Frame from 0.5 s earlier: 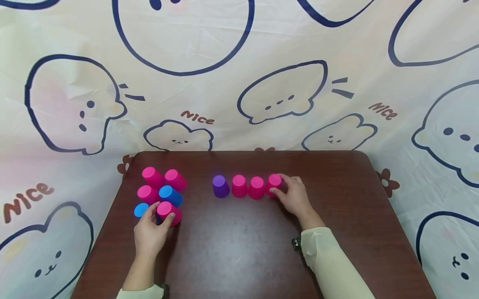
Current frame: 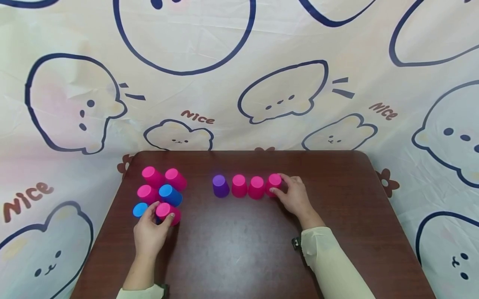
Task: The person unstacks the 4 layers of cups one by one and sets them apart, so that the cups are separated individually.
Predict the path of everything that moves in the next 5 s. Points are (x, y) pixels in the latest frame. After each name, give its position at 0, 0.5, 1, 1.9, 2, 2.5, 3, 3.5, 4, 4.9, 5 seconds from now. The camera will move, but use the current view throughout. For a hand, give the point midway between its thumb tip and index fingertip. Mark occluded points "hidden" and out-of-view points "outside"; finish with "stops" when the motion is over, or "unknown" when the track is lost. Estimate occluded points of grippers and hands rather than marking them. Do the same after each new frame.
purple plastic cup: (220, 185) (220, 185) (220, 185) (220, 185) (220, 185) (221, 185) (221, 185) (221, 186) (221, 191) (202, 210) (199, 212)
left hand: (160, 208) (159, 207) (161, 198) (203, 180) (206, 179) (216, 177) (216, 179) (216, 180) (215, 185) (195, 203) (192, 205)

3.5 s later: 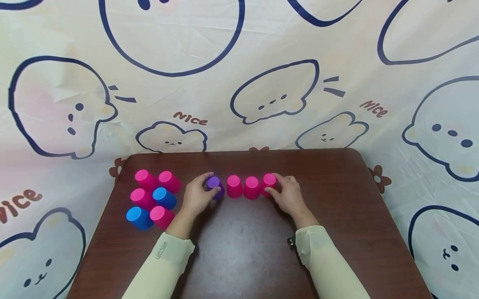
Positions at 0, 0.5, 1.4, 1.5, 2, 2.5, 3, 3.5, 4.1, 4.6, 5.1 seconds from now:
purple plastic cup: (215, 187) (215, 192) (195, 212) (192, 215) (182, 219) stops
left hand: (211, 181) (210, 186) (189, 205) (186, 208) (178, 211) (176, 210) (179, 203) (189, 195) (199, 190) (212, 183) (222, 177)

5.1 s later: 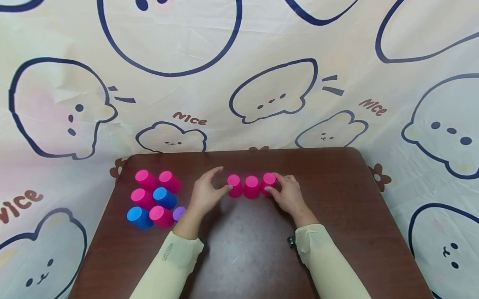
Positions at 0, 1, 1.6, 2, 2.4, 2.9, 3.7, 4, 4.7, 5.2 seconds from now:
pink plastic cup: (234, 185) (234, 185) (232, 185) (226, 185) (221, 185) (214, 187) (195, 193) (191, 195) (187, 197) (186, 198)
left hand: (222, 177) (231, 179) (228, 180) (222, 180) (216, 181) (210, 181) (189, 187) (184, 189) (181, 193) (181, 192)

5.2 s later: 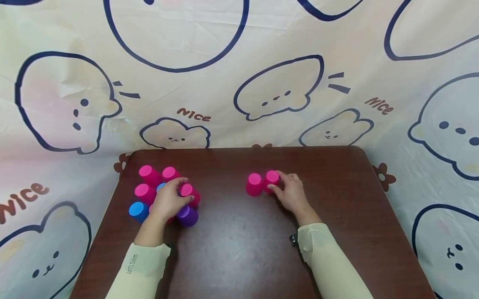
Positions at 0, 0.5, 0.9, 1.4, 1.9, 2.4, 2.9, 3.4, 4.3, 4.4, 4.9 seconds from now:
pink plastic cup: (254, 184) (254, 184) (254, 184) (254, 184) (254, 184) (254, 184) (254, 184) (253, 183) (223, 167) (219, 168) (211, 171)
left hand: (184, 188) (195, 177) (208, 176) (222, 174) (234, 175) (245, 178) (251, 180) (251, 180) (219, 163) (216, 163) (206, 165)

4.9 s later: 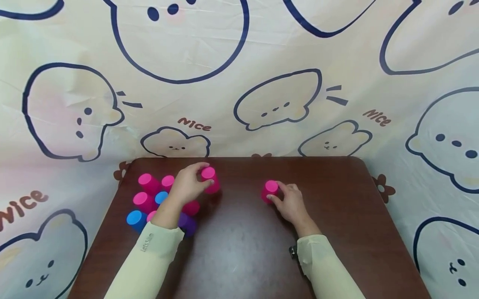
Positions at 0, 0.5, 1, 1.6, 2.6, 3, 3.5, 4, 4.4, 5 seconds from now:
pink plastic cup: (210, 179) (205, 180) (201, 183) (198, 185) stops
pink plastic cup: (270, 191) (270, 191) (270, 191) (270, 191) (270, 191) (270, 190) (263, 189) (252, 191) (241, 196) (219, 208)
left hand: (206, 173) (199, 175) (196, 176) (193, 179) stops
right hand: (267, 189) (267, 189) (267, 188) (267, 188) (267, 188) (267, 188) (259, 187) (248, 190) (236, 194) (214, 206)

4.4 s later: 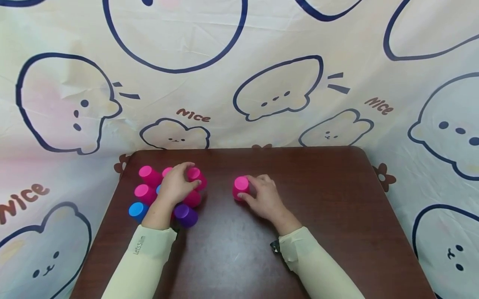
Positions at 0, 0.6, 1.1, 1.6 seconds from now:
pink plastic cup: (241, 188) (220, 200) (210, 206) (210, 206)
right hand: (237, 186) (214, 198) (204, 205) (204, 205)

